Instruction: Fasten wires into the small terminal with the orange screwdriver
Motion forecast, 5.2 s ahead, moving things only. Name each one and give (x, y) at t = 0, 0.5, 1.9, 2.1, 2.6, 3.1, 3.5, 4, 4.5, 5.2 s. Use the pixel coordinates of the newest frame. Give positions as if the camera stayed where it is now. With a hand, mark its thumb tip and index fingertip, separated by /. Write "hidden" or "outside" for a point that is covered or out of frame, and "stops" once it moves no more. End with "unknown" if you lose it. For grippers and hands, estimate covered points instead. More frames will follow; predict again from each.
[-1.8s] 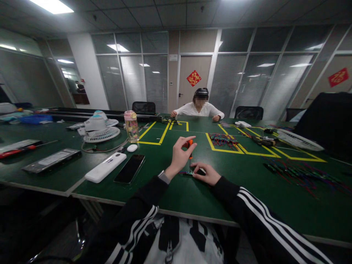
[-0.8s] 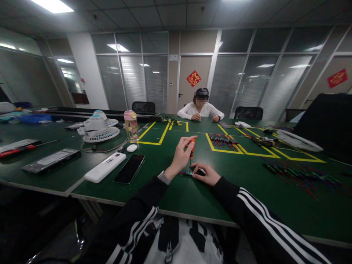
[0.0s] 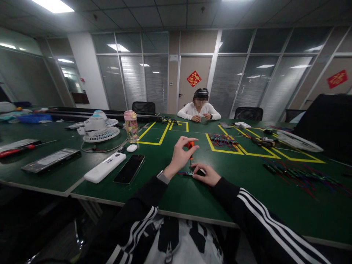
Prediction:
left hand: (198, 146)/(199, 140) (196, 144)/(196, 138) stops

